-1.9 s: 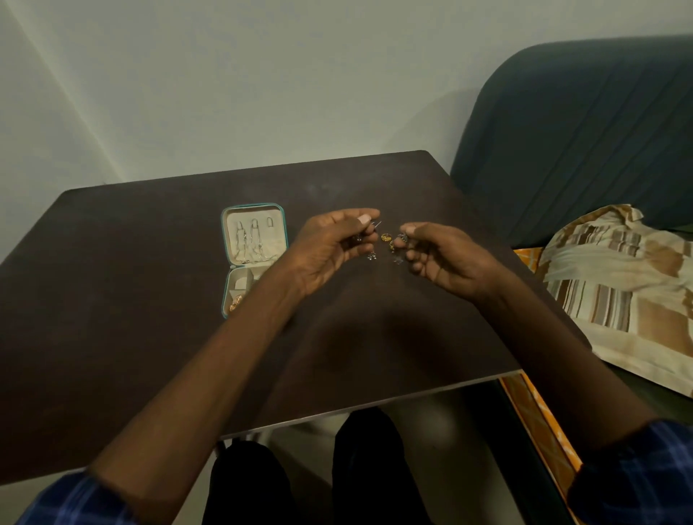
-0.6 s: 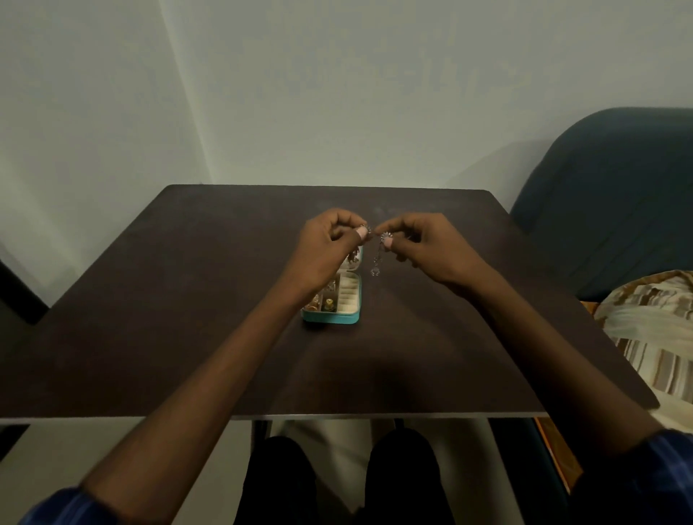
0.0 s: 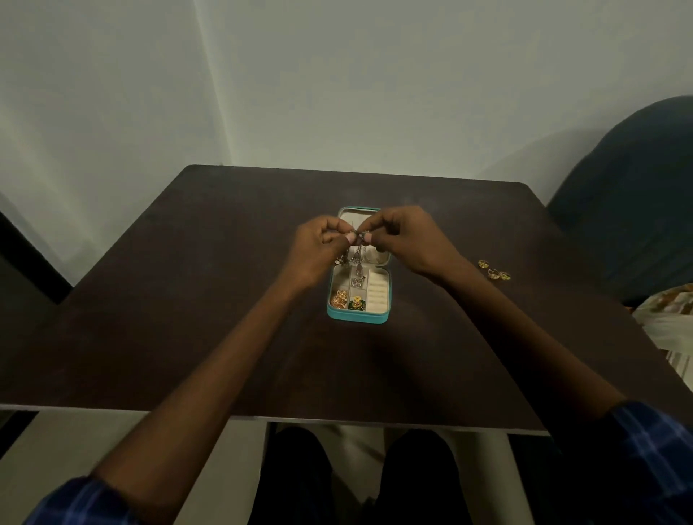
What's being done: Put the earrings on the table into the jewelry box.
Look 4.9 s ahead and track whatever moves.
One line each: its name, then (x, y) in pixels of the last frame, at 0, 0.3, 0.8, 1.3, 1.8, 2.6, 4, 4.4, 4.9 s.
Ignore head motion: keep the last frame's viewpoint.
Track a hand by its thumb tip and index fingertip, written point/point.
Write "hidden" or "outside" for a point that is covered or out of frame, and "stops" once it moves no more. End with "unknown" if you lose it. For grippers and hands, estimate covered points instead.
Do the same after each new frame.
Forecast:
silver dangling earring: (345, 249) (346, 263) (343, 268) (344, 274) (341, 276) (345, 278) (345, 278) hidden hidden
silver dangling earring: (360, 258) (356, 263) (351, 268) (350, 276) (346, 277) (348, 279) (348, 279) hidden hidden
gold ring: (494, 276) (494, 276) (494, 276) (494, 276) (494, 276) (494, 276) (441, 275) (381, 280) (377, 305)
left hand: (350, 236)/(352, 233) (346, 248)/(348, 245) (342, 252)/(343, 254) (345, 271)/(343, 272) (337, 267)/(339, 269) (340, 264)/(341, 263) (441, 272)/(446, 266) (377, 276)/(376, 273) (371, 302)/(375, 296)
right hand: (367, 235)/(360, 234) (361, 247)/(354, 244) (355, 253)/(351, 254) (353, 267)/(349, 270) (352, 263)/(344, 269) (360, 263)/(357, 268) (445, 276)/(441, 278) (389, 281)/(386, 287) (385, 299)/(381, 299)

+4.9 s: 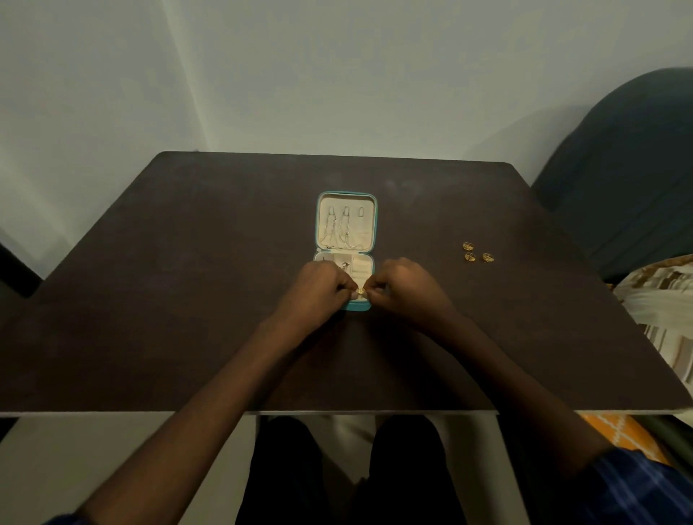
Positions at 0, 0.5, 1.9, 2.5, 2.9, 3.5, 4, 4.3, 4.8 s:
gold ring: (470, 257) (470, 257) (363, 267) (362, 278) stops
gold ring: (488, 258) (488, 258) (488, 258) (488, 258) (488, 258) (487, 257) (380, 244) (364, 247) (359, 269)
left hand: (354, 289)/(358, 283) (362, 292)/(354, 294) (358, 262)/(363, 255) (355, 272)/(361, 271) (358, 276)/(364, 275) (392, 242)/(383, 247) (372, 244)/(375, 241) (362, 246)/(357, 250) (354, 262)/(354, 264)
right hand: (368, 285)/(364, 286) (365, 284)/(361, 283) (365, 267)/(363, 274) (367, 273)/(366, 270) (367, 272)/(362, 272) (488, 257)/(491, 265) (385, 240)/(380, 248) (369, 243)/(368, 253) (361, 265)/(364, 262)

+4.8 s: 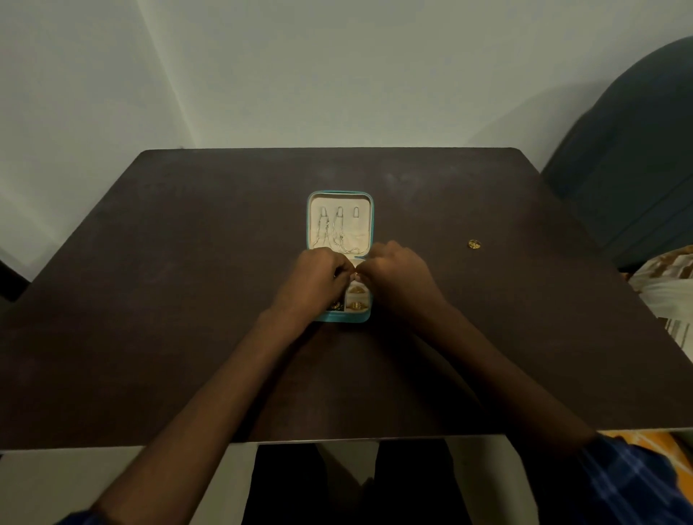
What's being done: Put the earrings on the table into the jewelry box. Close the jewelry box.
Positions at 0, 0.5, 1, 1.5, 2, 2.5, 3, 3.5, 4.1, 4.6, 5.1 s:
turquoise jewelry box: (340, 260) (340, 260) (340, 260) (340, 260) (340, 260) (340, 260) (338, 261) (334, 284) (337, 284) (331, 286) (342, 287)
gold ring: (474, 245) (474, 245) (369, 256) (354, 266) (355, 278) (357, 276) (357, 276) hidden hidden hidden hidden
left hand: (349, 268)/(350, 270) (356, 249)/(357, 248) (366, 254)/(375, 240) (351, 268)/(355, 254) (349, 275)/(348, 279) (332, 256)/(336, 253) (298, 255)/(319, 246) (296, 274)/(313, 254) (298, 261)/(303, 266) (345, 321)/(344, 326) (342, 291)/(344, 257)
right hand: (358, 272)/(361, 267) (478, 240)/(482, 245) (370, 252)/(369, 261) (359, 267)/(355, 269) (358, 277)/(356, 274) (366, 269)/(365, 267) (374, 253)/(367, 224) (359, 302)/(371, 253) (340, 303)/(343, 255) (335, 305)/(340, 258) (352, 314)/(372, 313)

